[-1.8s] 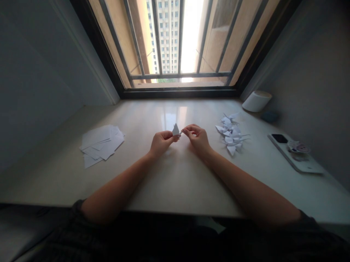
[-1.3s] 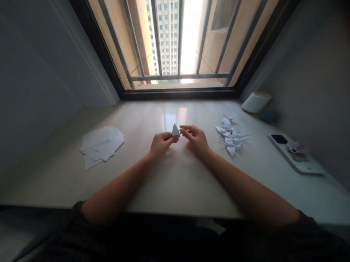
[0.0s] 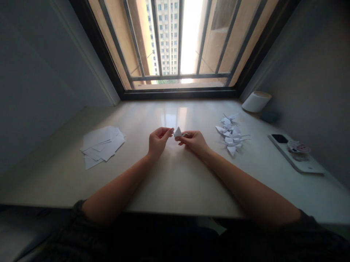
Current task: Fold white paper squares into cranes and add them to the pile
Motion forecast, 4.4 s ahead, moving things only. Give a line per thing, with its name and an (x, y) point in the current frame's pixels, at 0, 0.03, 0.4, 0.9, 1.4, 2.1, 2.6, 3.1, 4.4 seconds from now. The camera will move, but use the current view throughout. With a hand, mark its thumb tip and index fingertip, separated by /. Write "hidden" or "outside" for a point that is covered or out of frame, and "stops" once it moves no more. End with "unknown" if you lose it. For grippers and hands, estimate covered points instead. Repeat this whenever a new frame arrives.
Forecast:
right hand: (176, 138)/(176, 138) (176, 138)/(176, 138) (176, 137)/(177, 138) (176, 137)/(176, 138) (177, 135)/(177, 136) (176, 137)/(176, 137) (176, 136)/(177, 136) (175, 136)/(176, 137) (185, 127)/(179, 136)

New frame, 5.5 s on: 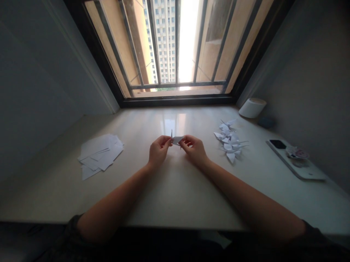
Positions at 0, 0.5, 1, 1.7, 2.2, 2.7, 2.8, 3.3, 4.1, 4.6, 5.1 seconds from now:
left hand: (173, 140)/(173, 140) (174, 141)/(174, 140) (175, 141)/(174, 140) (176, 141)/(174, 141) (176, 142)/(176, 147) stops
right hand: (179, 142)/(179, 144) (178, 142)/(181, 147) (177, 143)/(177, 145) (179, 141)/(180, 145) (177, 141)/(180, 147) (179, 140)/(181, 149) (180, 139)/(181, 148) (183, 135)/(181, 145) stops

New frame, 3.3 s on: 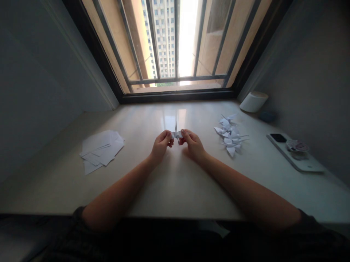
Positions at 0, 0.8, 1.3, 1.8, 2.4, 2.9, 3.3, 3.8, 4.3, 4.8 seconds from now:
left hand: (172, 132)/(171, 141) (174, 133)/(174, 142) (174, 132)/(174, 143) (173, 132)/(173, 142) (170, 130)/(178, 140) (178, 138)/(176, 129) (179, 140)/(178, 133) (180, 140)/(178, 135) (179, 139)/(177, 135) (173, 136)/(171, 131)
right hand: (183, 130)/(181, 140) (181, 132)/(180, 141) (182, 131)/(180, 141) (182, 130)/(180, 140) (184, 132)/(178, 127) (182, 135)/(176, 130) (183, 135)/(177, 132) (183, 136)/(183, 142) (181, 136)/(183, 147) (175, 139)/(175, 145)

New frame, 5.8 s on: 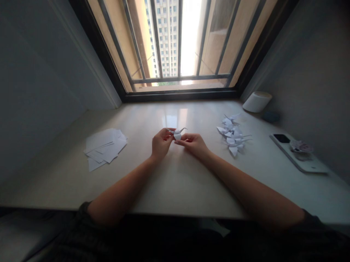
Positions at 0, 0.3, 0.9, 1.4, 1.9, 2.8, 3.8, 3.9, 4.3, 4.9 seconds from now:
white paper crane: (178, 135) (178, 134) (177, 134) (177, 135) (180, 136) (230, 134) hidden hidden hidden hidden
left hand: (175, 136)/(175, 131) (175, 136)/(176, 132) (174, 136)/(175, 131) (177, 135)/(176, 131) (178, 137)/(178, 132) (184, 141)/(182, 135) (179, 134)/(181, 136) (177, 134)/(179, 137) (178, 137)/(177, 139) (113, 148)/(105, 140)
right hand: (175, 143)/(179, 143) (176, 141)/(182, 144) (176, 143)/(181, 146) (191, 128)/(190, 129) (185, 133)/(187, 134) (227, 134)/(229, 133) (190, 125)/(187, 128) (182, 131)/(180, 134) (179, 137)/(178, 140) (176, 140)/(175, 142)

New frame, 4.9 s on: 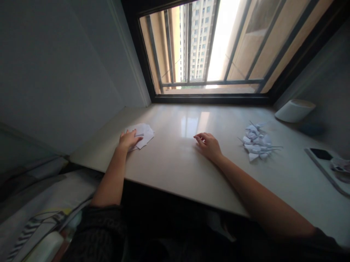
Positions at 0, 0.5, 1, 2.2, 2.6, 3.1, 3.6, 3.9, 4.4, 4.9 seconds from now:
white paper square: (139, 132) (148, 126) (191, 127) (195, 125) (195, 127) (195, 130) (195, 131) stops
left hand: (142, 137)/(137, 130) (147, 121)/(149, 123) (181, 124)/(182, 126) (187, 126)/(185, 127) (192, 129)/(189, 120) (193, 129)/(193, 122) (193, 129)/(192, 123) (195, 131)/(194, 124) stops
right hand: (196, 137)/(195, 139) (197, 137)/(196, 135) (195, 138)/(203, 120) (202, 130)/(202, 133) (203, 129)/(205, 125) (202, 130)/(203, 127) (201, 132)/(201, 128) stops

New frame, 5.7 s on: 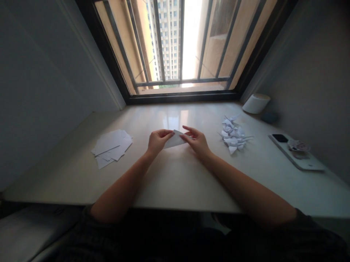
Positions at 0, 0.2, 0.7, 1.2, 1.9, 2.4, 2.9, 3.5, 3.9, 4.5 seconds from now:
white paper square: (176, 139) (176, 134) (182, 135) (180, 134) (176, 133) (178, 134) (181, 129) stops
left hand: (174, 133)/(173, 132) (172, 130)/(171, 130) (176, 133)/(175, 132) (174, 131)/(172, 131) (171, 130)/(168, 133) (172, 130)/(169, 132) (181, 138)/(180, 141) (180, 138)/(178, 141) (179, 138)/(178, 140) (178, 137)/(175, 140)
right hand: (182, 134)/(184, 126) (185, 131)/(188, 124) (180, 135)/(180, 136) (182, 134)/(184, 139) (176, 140)/(178, 147) (178, 138)/(179, 142) (182, 134)/(183, 141) (194, 125)/(192, 131) (196, 125)/(194, 132) (188, 129)/(188, 133)

